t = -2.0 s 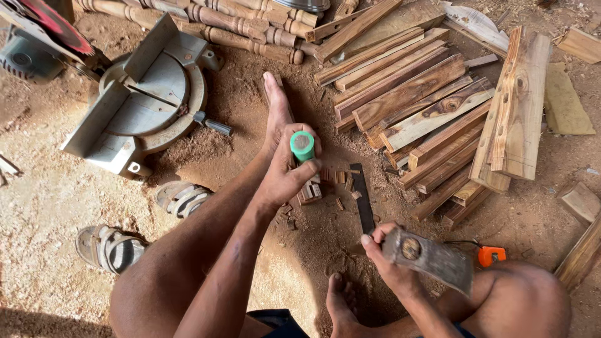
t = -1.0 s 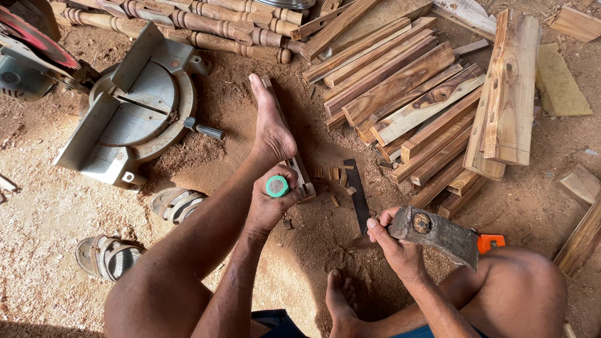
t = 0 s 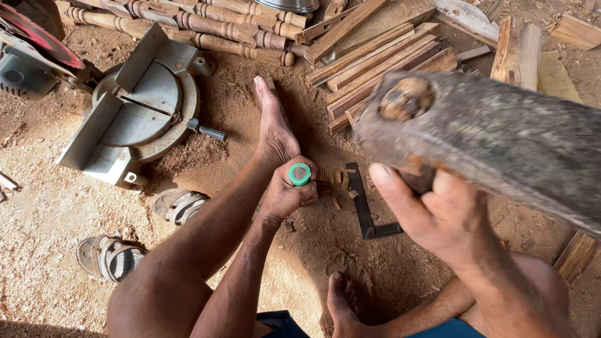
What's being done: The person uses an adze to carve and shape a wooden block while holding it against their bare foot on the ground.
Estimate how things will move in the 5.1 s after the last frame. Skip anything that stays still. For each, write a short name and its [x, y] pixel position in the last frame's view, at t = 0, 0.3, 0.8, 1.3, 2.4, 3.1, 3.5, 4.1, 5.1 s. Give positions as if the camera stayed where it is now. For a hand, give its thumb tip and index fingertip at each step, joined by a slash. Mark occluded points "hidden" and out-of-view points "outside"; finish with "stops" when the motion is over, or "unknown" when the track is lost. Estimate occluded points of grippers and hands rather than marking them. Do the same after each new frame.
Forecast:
metal adze with wooden handle: [474, 136] [340, 146] [333, 155] [329, 169] [413, 247] [417, 266] [422, 259] [419, 224] [325, 164]
green-handled chisel: [300, 174] [301, 172] [302, 175] [302, 175] [286, 176] [281, 182] [283, 183] [293, 180] [301, 182]
left hand: [314, 190]/[313, 177] [313, 189]/[318, 170] [322, 187]/[323, 168] [318, 190]/[319, 176] [309, 194]/[307, 180] [301, 193]/[295, 182] [303, 196]/[299, 185] [310, 194]/[307, 183] [317, 191]/[325, 171]
right hand: [379, 183]/[388, 179] [355, 188]/[359, 173] [360, 199]/[360, 185] [355, 191]/[357, 181] [348, 230]/[359, 233] [352, 243]/[364, 245] [357, 239]/[368, 241] [348, 222]/[357, 220] [350, 188]/[348, 176]

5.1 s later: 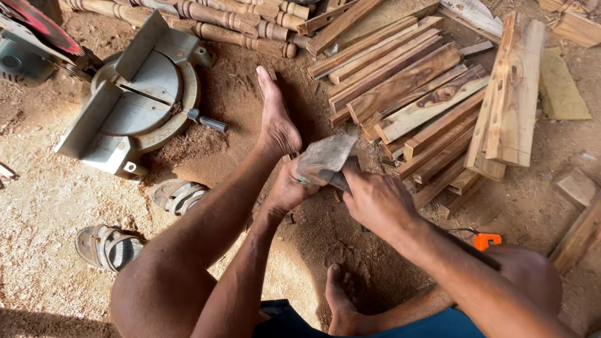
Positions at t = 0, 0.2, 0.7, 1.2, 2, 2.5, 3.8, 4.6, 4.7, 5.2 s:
metal adze with wooden handle: [326, 160] [343, 149] [340, 160] [419, 272] [433, 261] [431, 260] [432, 163] [340, 165] [375, 197] [441, 262]
green-handled chisel: [300, 177] [302, 170] [297, 172] [283, 179] [278, 183] [280, 183] [306, 168] [312, 189] [313, 202] [280, 175]
left hand: [317, 186]/[324, 166] [315, 185]/[323, 162] [311, 190]/[316, 168] [298, 189]/[296, 178] [296, 193]/[293, 183] [298, 194]/[295, 182] [316, 184]/[320, 166] [327, 194]/[327, 175] [323, 205]/[327, 190] [300, 182]/[297, 173]
right hand: [350, 184]/[349, 172] [354, 186]/[355, 175] [348, 194]/[352, 185] [353, 239]/[368, 244] [367, 233]/[380, 238] [364, 233]/[379, 239] [364, 175]/[370, 172] [345, 198]/[350, 180] [341, 210]/[346, 200] [374, 237]/[385, 243]

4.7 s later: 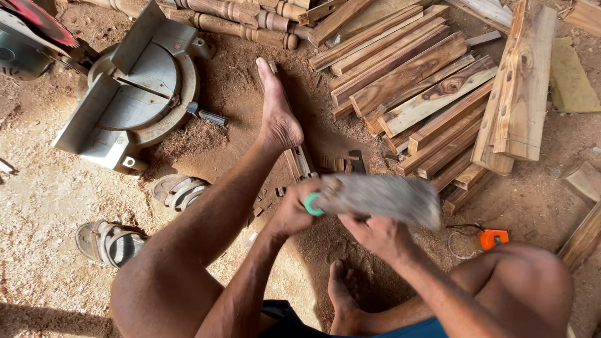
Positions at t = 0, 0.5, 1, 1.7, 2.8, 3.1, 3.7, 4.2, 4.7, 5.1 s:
metal adze with wooden handle: [377, 199] [446, 265] [450, 251] [449, 250] [427, 249] [390, 171] [427, 160] [457, 141] [451, 154] [349, 146]
green-handled chisel: [315, 204] [280, 177] [281, 183] [282, 181] [289, 173] [295, 173] [303, 169] stops
left hand: [325, 207]/[329, 192] [300, 184]/[297, 175] [300, 191]/[296, 182] [301, 191]/[298, 181] [307, 185]/[306, 176] [318, 186]/[313, 172] [318, 182]/[321, 165] stops
right hand: [342, 213]/[348, 202] [377, 240]/[388, 246] [385, 230]/[394, 237] [385, 230]/[393, 236] [359, 236]/[367, 240] [352, 202]/[358, 189] [356, 184]/[372, 175] [377, 173]/[379, 164] [377, 176]/[389, 169] [359, 183]/[364, 164]

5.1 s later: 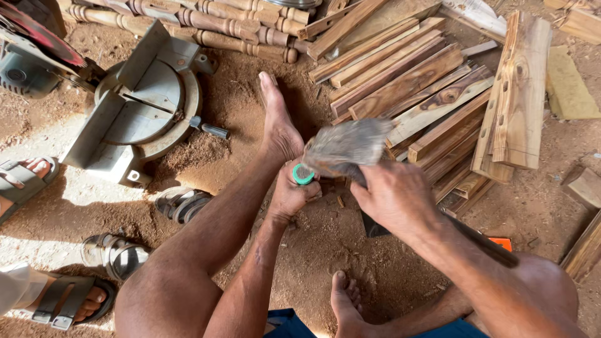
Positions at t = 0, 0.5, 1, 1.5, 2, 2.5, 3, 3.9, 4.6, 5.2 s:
metal adze with wooden handle: [347, 148] [399, 216] [445, 254] [455, 280] [419, 273] [429, 268] [435, 266] [448, 252] stops
green-handled chisel: [302, 174] [337, 237] [439, 210] [423, 236] [417, 251] [439, 243] [448, 237] [433, 219] [419, 223] [408, 213]
narrow slotted wooden block: [296, 144] [296, 144] [296, 144] [292, 138] [285, 138] [284, 124] [289, 134] [307, 163] [310, 152] [310, 152]
left hand: [318, 187]/[319, 172] [339, 234]/[348, 225] [467, 222]/[445, 184] [312, 158]/[293, 150] [293, 152]/[276, 148] [303, 148]/[283, 135] [306, 168]/[284, 136] [347, 218]/[327, 184] [289, 133]/[256, 101] [424, 125]/[485, 112]
right hand: [358, 184]/[362, 166] [353, 223]/[353, 213] [391, 246]/[392, 223] [392, 256]/[394, 250] [384, 256]/[387, 253] [394, 259]/[397, 256] [400, 254]/[403, 252] [335, 237]/[340, 234] [359, 228]/[367, 226] [448, 243]/[461, 246]

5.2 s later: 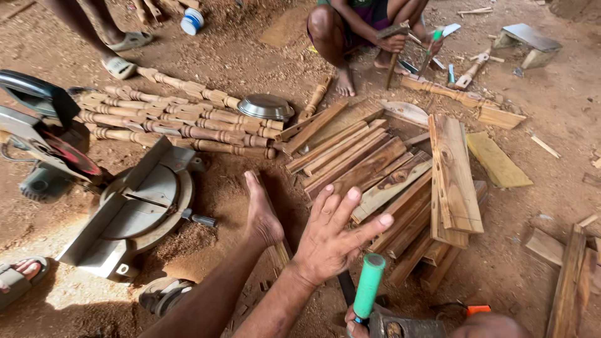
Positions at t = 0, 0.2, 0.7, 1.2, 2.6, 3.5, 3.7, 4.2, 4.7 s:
metal adze with wooden handle: [406, 329] [411, 332] [404, 318] [412, 292] [416, 303] [412, 300] [410, 306] [406, 306] [417, 308]
green-handled chisel: [367, 288] [369, 290] [361, 277] [284, 217] [292, 227] [285, 221] [285, 223] [282, 227] [285, 218]
left hand: [353, 213]/[379, 205] [386, 236]/[394, 204] [378, 274]/[366, 225] [304, 215]/[290, 201] [312, 234]/[305, 230] [307, 229]/[303, 224] [304, 230]/[299, 225] [303, 233]/[297, 229] [305, 223]/[298, 221]
right hand: [404, 316]/[416, 318] [447, 333]/[462, 337] [452, 319]/[463, 321] [360, 270]/[360, 270] [359, 288]/[358, 287] [356, 283]/[355, 284] [354, 288]/[354, 290] [356, 285]/[356, 286] [359, 293]/[359, 295]

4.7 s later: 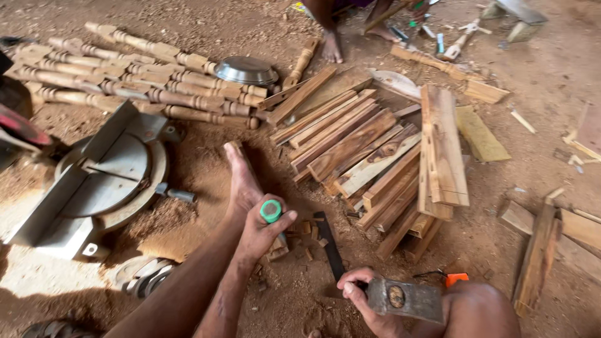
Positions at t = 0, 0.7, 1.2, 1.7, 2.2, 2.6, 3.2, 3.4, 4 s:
metal adze with wooden handle: [406, 300] [407, 296] [408, 296] [398, 294] [311, 207] [410, 200] [311, 210] [371, 247] [401, 302]
green-handled chisel: [270, 211] [284, 211] [289, 215] [288, 214] [280, 217] [283, 217] [279, 219] [297, 229] [290, 215]
left hand: [292, 216]/[285, 214] [304, 219]/[295, 214] [306, 226]/[302, 217] [302, 226]/[297, 219] [297, 229]/[295, 215] [298, 231]/[294, 220] [297, 235]/[294, 221] [306, 240]/[304, 226] [304, 229]/[302, 219]
right hand: [348, 286]/[347, 287] [350, 284]/[350, 281] [351, 284]/[351, 282] [337, 284]/[337, 287] [322, 226]/[327, 224] [335, 205]/[339, 207] [325, 239]/[329, 229] [320, 257]/[326, 251] [343, 284]/[351, 283]

